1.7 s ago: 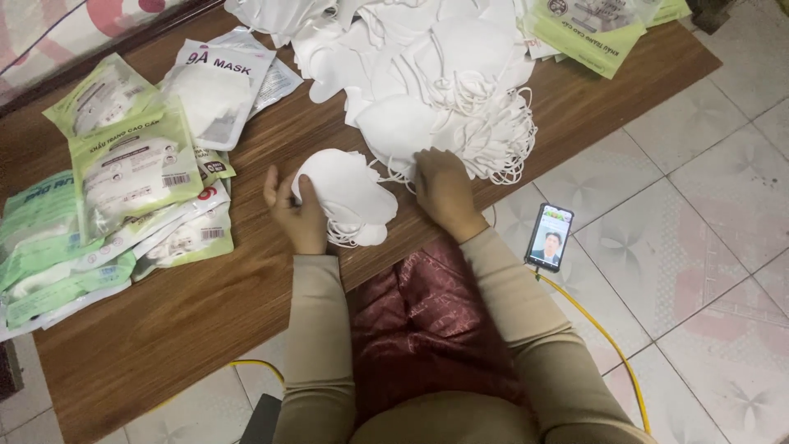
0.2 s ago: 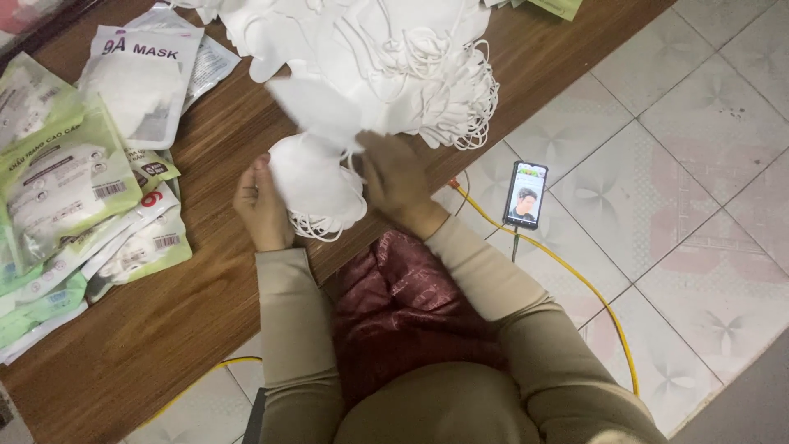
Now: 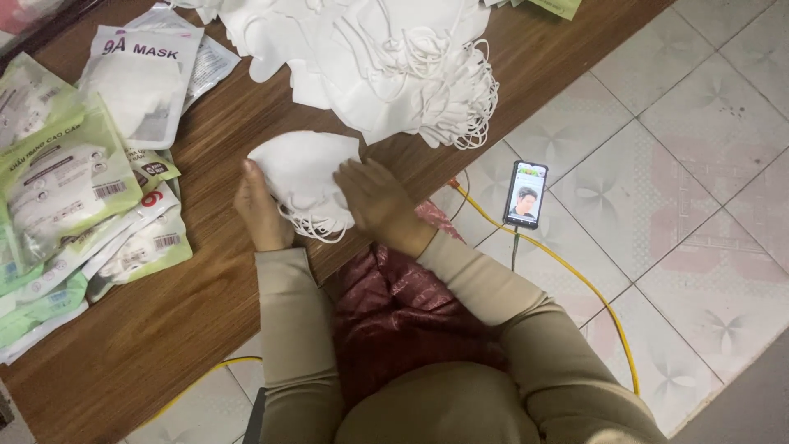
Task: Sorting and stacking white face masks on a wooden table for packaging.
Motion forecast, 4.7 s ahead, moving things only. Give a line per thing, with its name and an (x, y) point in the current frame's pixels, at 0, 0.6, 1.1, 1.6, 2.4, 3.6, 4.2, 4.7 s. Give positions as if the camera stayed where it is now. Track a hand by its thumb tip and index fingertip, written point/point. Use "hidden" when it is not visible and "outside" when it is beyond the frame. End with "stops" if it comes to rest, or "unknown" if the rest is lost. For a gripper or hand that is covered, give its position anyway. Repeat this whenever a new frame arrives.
stack of white face masks: (308, 187) (315, 189) (316, 186) (317, 187) (325, 192) (326, 193) (334, 192) (321, 187)
white face mask: hidden (376, 108) (363, 153) (316, 179) hidden hidden hidden hidden
left hand: (244, 166)/(269, 160) (263, 166)/(272, 168) (264, 170)/(273, 171) (241, 165)/(265, 153) (291, 176)/(290, 164) (254, 156)/(283, 159) (297, 168)/(300, 164) (184, 211)/(183, 188)
right hand: (343, 191)/(331, 170) (343, 184)/(353, 147) (375, 156)/(373, 151) (339, 178)/(333, 174) (356, 164)/(355, 154) (339, 154)/(328, 157) (368, 144)/(344, 138) (320, 192)/(343, 128)

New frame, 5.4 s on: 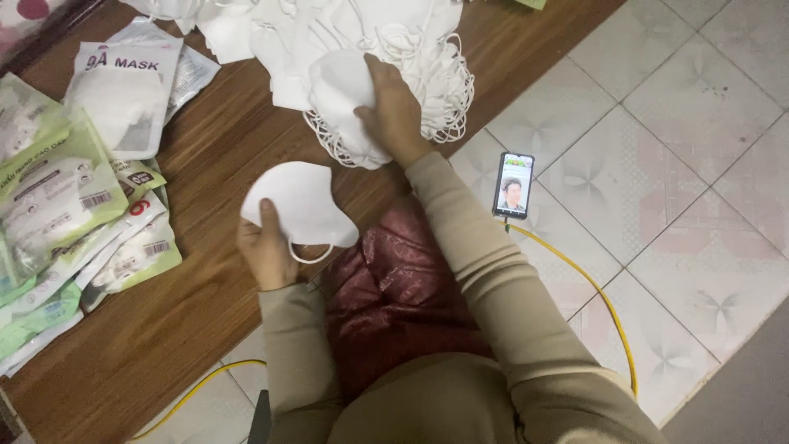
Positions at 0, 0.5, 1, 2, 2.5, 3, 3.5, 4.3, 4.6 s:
stack of white face masks: (300, 205) (304, 206) (312, 213) (322, 215) (317, 221) (324, 218) (307, 225) (319, 221) (320, 221)
white face mask: hidden (347, 96) (311, 211) hidden hidden hidden hidden hidden hidden
white face mask: hidden hidden hidden (354, 116) (339, 143) (325, 215) hidden hidden hidden
white face mask: hidden hidden hidden hidden hidden (351, 115) (352, 198) hidden hidden
left hand: (266, 206)/(265, 196) (273, 203)/(238, 192) (275, 205)/(249, 193) (293, 210)/(289, 194) (283, 210)/(289, 199) (273, 208)/(289, 202) (265, 212)/(278, 206) (290, 208)/(287, 194) (290, 209)/(287, 196)
right hand: (361, 112)/(368, 54) (370, 105)/(377, 95) (321, 204)/(324, 187) (375, 108)/(376, 87) (361, 130)/(367, 106) (340, 192)/(335, 170) (369, 166)/(368, 147) (363, 109)/(368, 73) (353, 90)/(360, 83)

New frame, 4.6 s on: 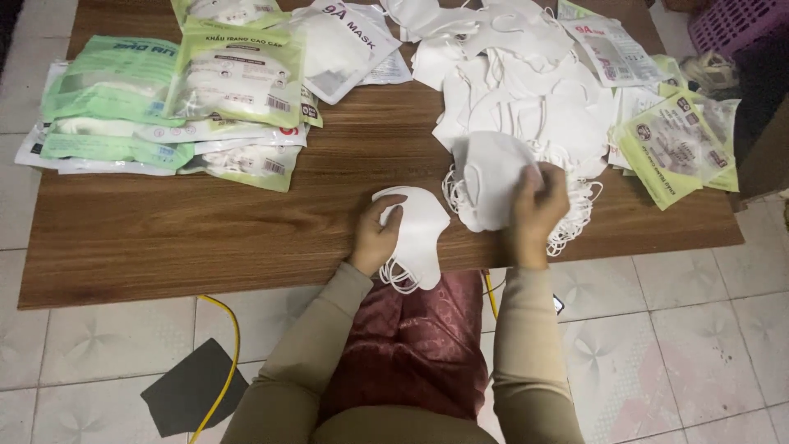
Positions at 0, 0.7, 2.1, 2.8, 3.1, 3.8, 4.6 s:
white face mask: hidden (485, 169) (417, 225) hidden hidden hidden hidden
white face mask: hidden hidden (486, 171) (494, 170) (436, 219) hidden hidden
white face mask: hidden hidden hidden hidden hidden (486, 168) (433, 223)
left hand: (400, 209)/(406, 199) (400, 210)/(406, 198) (398, 207)/(396, 185) (400, 208)/(406, 199) (395, 199)/(396, 188) (401, 207)/(409, 198) (397, 199)/(394, 184)
right hand: (526, 167)/(533, 166) (489, 171)/(492, 165) (429, 208)/(452, 184) (518, 166)/(528, 162) (453, 211)/(473, 187) (503, 167)/(530, 142) (457, 208)/(464, 213)

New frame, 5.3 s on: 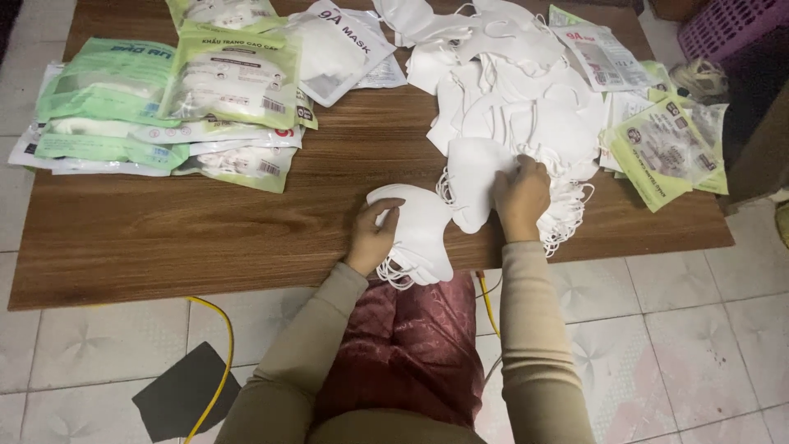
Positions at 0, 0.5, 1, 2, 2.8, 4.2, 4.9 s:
white face mask: (478, 178) (468, 197) hidden hidden hidden hidden hidden
white face mask: hidden hidden (480, 179) (437, 223) hidden hidden hidden
white face mask: hidden hidden hidden (484, 170) (477, 185) hidden hidden
white face mask: hidden hidden hidden hidden hidden (471, 191) (473, 214)
right hand: (500, 175)/(520, 159) (510, 183)/(511, 183) (488, 182)/(496, 178) (472, 201)/(474, 197) (497, 189)/(515, 173) (487, 192)/(508, 169) (497, 192)/(502, 180)

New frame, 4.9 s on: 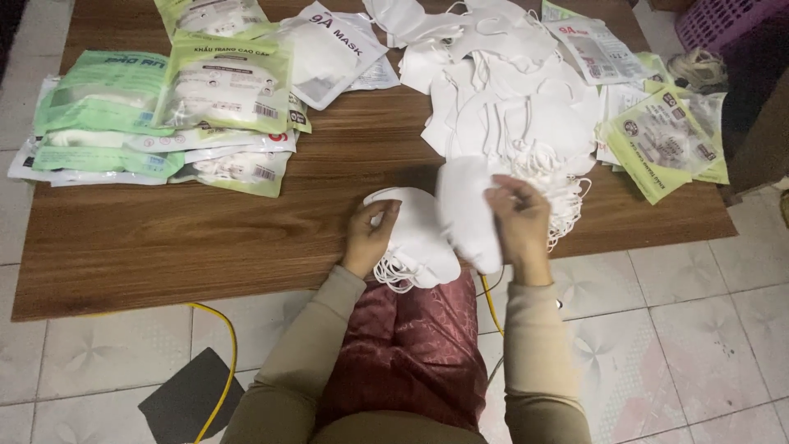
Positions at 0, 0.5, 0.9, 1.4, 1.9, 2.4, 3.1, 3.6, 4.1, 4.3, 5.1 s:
stack of white face masks: (413, 237) (412, 236) (414, 234) (421, 240) (421, 242) (422, 244) (423, 239) (422, 238) (414, 239) (421, 238) (415, 208)
white face mask: (469, 212) (416, 232) hidden hidden hidden hidden hidden hidden hidden hidden hidden
bunch of white face masks: hidden (480, 133) (480, 133) (479, 126) (490, 138) (497, 156) hidden hidden hidden hidden hidden
white face mask: hidden hidden hidden hidden (437, 121) (445, 113) (472, 147) (505, 161) (516, 163) (516, 163) hidden
white face mask: hidden hidden hidden hidden hidden hidden (427, 112) (427, 112) (419, 112) (443, 114) (483, 198)
left hand: (397, 208)/(401, 206) (393, 208)/(399, 209) (396, 207)/(400, 206) (399, 210)/(405, 211) (402, 213)/(405, 212) (400, 211)/(403, 212) (405, 209)/(407, 210) (404, 206)/(406, 209) (402, 207)/(405, 209) (403, 206)/(404, 208) (396, 175)/(400, 171)
right hand: (492, 189)/(496, 177) (442, 212)/(445, 204) (440, 169)/(442, 159) (439, 131)/(444, 132) (535, 132)/(539, 113) (417, 154)/(416, 136) (501, 128)/(500, 109) (451, 161)/(451, 145) (408, 141)/(408, 136) (456, 130)/(455, 115) (490, 180)/(494, 165)

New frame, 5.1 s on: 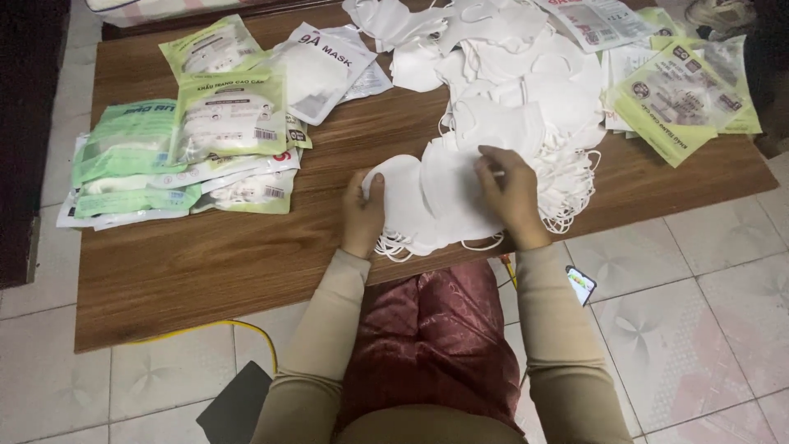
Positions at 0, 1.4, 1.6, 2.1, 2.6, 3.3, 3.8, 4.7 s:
white face mask: (459, 185) (405, 181) (407, 187) hidden hidden hidden hidden hidden
white face mask: hidden hidden hidden (461, 195) (468, 193) (456, 164) (402, 185) hidden
left hand: (379, 176)/(384, 172) (367, 172)/(388, 169) (368, 167)/(392, 170) (361, 186)/(364, 176) (367, 188)/(367, 179) (369, 184)/(366, 177) (381, 178)/(379, 173) (385, 180)/(378, 175)
right hand: (478, 165)/(480, 150) (431, 163)/(437, 170) (431, 166)/(436, 175) (443, 199)/(461, 169) (419, 199)/(432, 155) (457, 160)/(472, 155) (392, 180)/(418, 173) (508, 203)/(533, 187)

